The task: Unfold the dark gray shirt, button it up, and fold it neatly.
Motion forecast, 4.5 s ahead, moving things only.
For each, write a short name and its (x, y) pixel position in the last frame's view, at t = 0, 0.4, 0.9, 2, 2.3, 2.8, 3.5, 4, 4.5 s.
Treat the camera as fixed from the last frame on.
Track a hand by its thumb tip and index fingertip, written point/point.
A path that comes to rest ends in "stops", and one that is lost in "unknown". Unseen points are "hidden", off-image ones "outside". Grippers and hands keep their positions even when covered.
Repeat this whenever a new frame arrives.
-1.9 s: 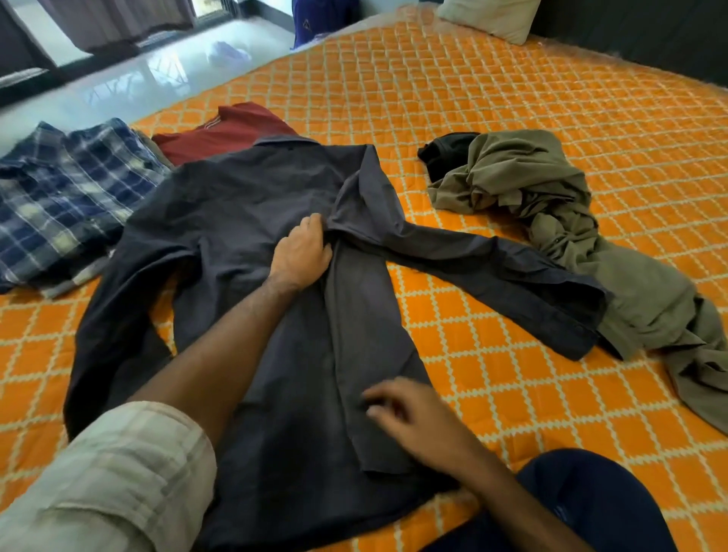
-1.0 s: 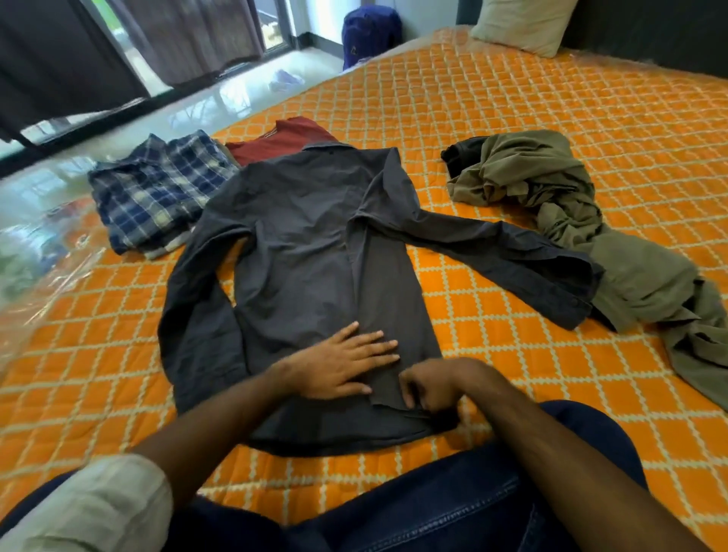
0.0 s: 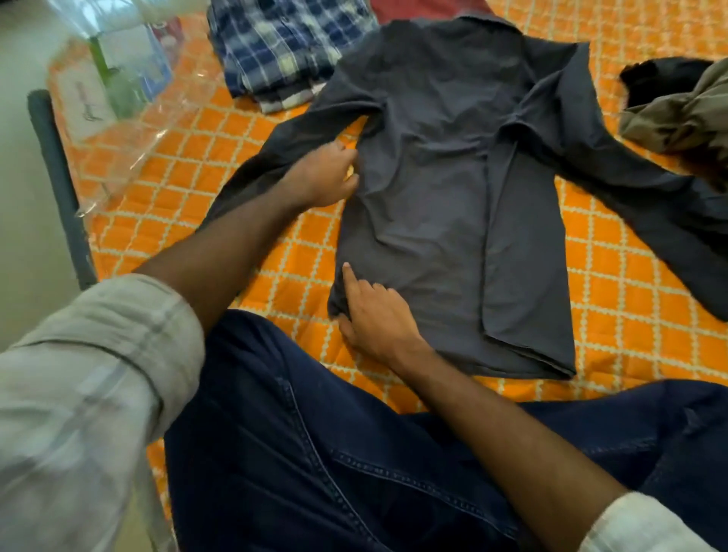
dark gray shirt: (449, 188) (442, 183) (448, 183) (455, 187) (481, 188) (492, 194) (501, 196) (509, 204) (518, 211)
left hand: (352, 178)/(354, 158) (352, 100)/(332, 104) (373, 115)/(367, 120) (372, 76)/(378, 81) (459, 67)/(438, 66) (484, 113)/(457, 104) (473, 284)/(452, 237) (419, 345)/(412, 282) (485, 342)/(447, 315)
right hand: (339, 307)/(348, 257) (356, 318)/(334, 297) (333, 272)/(356, 225) (358, 253)/(366, 208) (417, 255)/(437, 206) (458, 294)/(455, 246) (481, 363)/(453, 362) (447, 323)/(465, 286) (543, 286)/(542, 268)

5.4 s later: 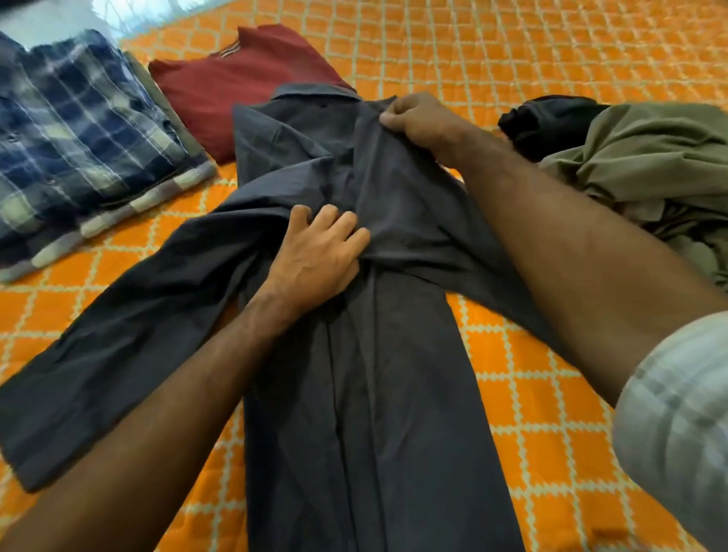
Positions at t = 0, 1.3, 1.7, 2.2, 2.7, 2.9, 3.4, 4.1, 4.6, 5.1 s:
dark gray shirt: (358, 313) (403, 415) (382, 431) (384, 423) (363, 408) (368, 435) (367, 416) (359, 399) (350, 342) (314, 483)
left hand: (346, 250)/(345, 244) (476, 329)/(477, 341) (463, 289)/(478, 296) (379, 277)/(432, 309) (362, 360)/(347, 348) (392, 441)/(397, 430) (407, 545)/(412, 501) (374, 550)/(369, 542) (127, 348)/(103, 311) outside
right hand: (382, 121)/(387, 134) (636, 470)/(614, 385) outside outside/(438, 500) outside outside outside/(474, 524) (395, 535)/(402, 456) (205, 357)/(225, 329) (138, 343)/(65, 352)

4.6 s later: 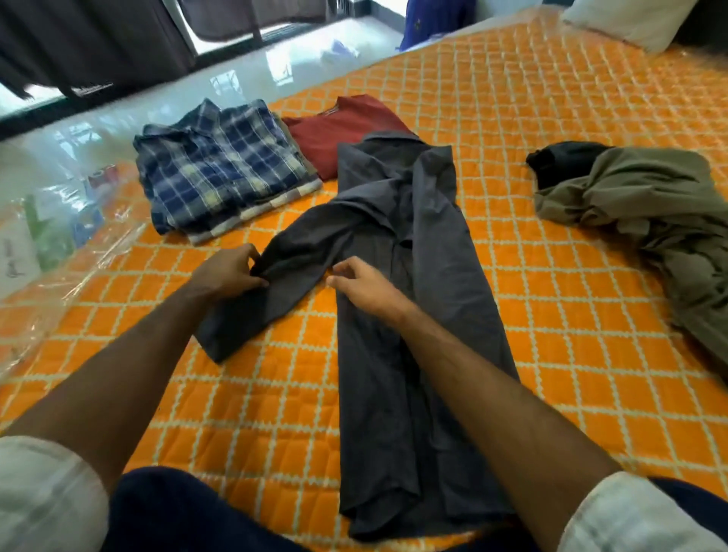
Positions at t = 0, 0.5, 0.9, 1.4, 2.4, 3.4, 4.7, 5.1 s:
dark gray shirt: (409, 302) (409, 310) (415, 316) (413, 306) (413, 291) (411, 296) (426, 316) (445, 349)
left hand: (267, 285)/(254, 262) (286, 187)/(297, 176) (342, 249)/(363, 276) (399, 296)/(394, 279) (372, 174)/(375, 177) (355, 193)/(359, 199) (406, 464)/(410, 418) (402, 506)/(397, 500)
right hand: (327, 281)/(334, 272) (333, 231)/(294, 238) (361, 281)/(334, 285) (436, 349)/(471, 315) (415, 293)/(419, 267) (395, 380)/(409, 385) (473, 480)/(451, 422) (532, 505)/(511, 514)

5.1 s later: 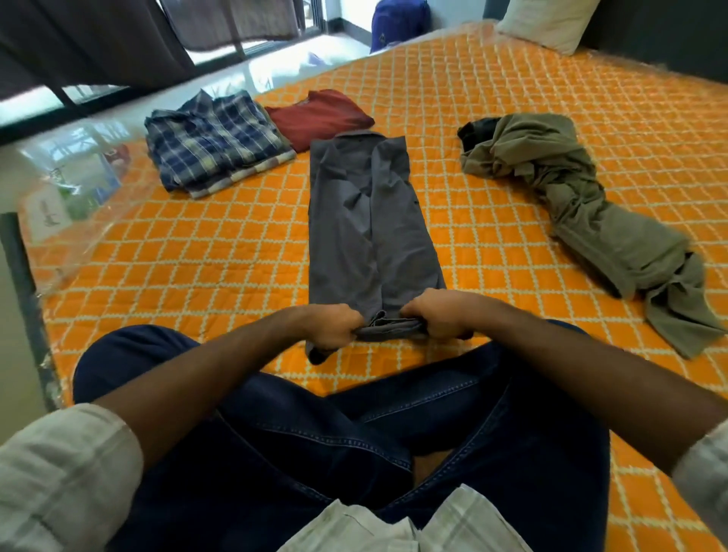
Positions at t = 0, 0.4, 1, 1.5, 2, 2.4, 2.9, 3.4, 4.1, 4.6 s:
dark gray shirt: (371, 228) (372, 208) (366, 198) (369, 254) (381, 229) (375, 221) (374, 218) (335, 183) (362, 249) (367, 249)
left hand: (348, 335)/(346, 337) (336, 227)/(343, 220) (347, 298)/(361, 256) (330, 333)/(351, 335) (341, 191)/(337, 185) (343, 200)/(341, 197) (351, 224)/(346, 207) (428, 200)/(412, 190) (329, 240)/(323, 239) (315, 242)/(312, 262)
right hand: (430, 323)/(417, 329) (419, 226)/(414, 217) (400, 293)/(389, 246) (427, 321)/(406, 318) (429, 213)/(419, 208) (396, 204)/(402, 184) (361, 233)/(373, 211) (437, 178)/(399, 199) (401, 266)/(417, 257) (322, 301)/(330, 262)

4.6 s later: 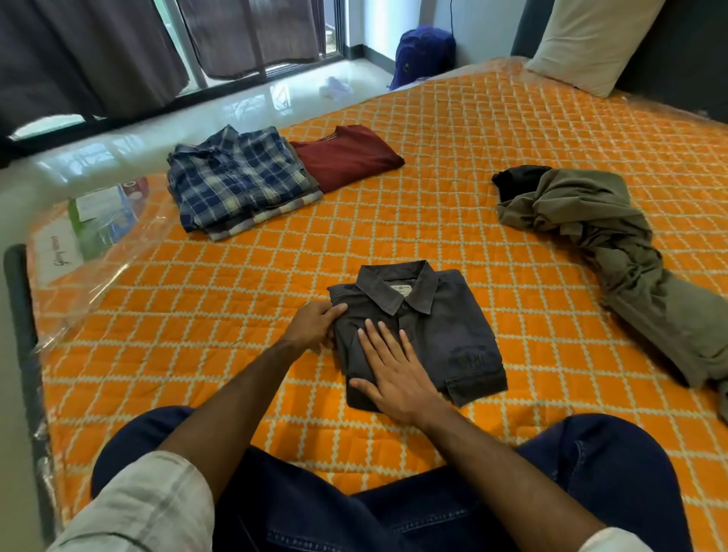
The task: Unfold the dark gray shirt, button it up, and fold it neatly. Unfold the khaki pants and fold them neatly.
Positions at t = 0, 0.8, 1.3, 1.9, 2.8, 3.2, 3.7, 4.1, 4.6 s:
dark gray shirt: (415, 336) (414, 334) (418, 336) (399, 319) (247, 193) (237, 179) (230, 168) stops
khaki pants: (623, 259) (623, 259) (623, 259) (623, 259) (623, 259) (623, 259) (635, 245) (688, 261) (537, 229)
left hand: (346, 304)/(341, 324) (345, 322)/(331, 340) (375, 320)/(363, 290) (364, 292)/(362, 289) (230, 181)/(215, 168) (241, 183)/(233, 167) (438, 237)/(448, 228) (519, 238)/(542, 216) (470, 89)/(428, 71)
right hand: (353, 378)/(362, 329) (354, 385)/(354, 371) (364, 400)/(357, 367) (443, 284)/(446, 287) (251, 177)/(255, 159) (360, 189)/(363, 168) (605, 246)/(610, 231) (577, 207)/(572, 168) (558, 189)/(553, 185)

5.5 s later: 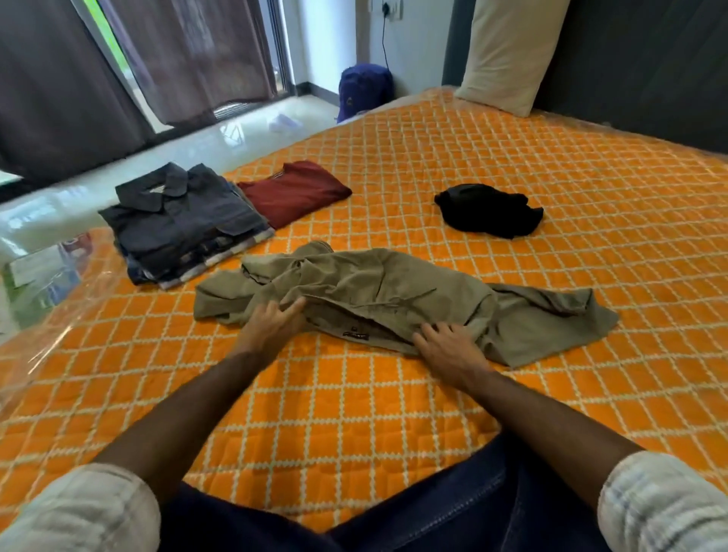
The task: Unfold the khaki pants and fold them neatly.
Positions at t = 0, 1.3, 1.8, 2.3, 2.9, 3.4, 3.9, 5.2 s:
khaki pants: (398, 302) (365, 19) hidden outside outside outside (393, 252) (373, 283)

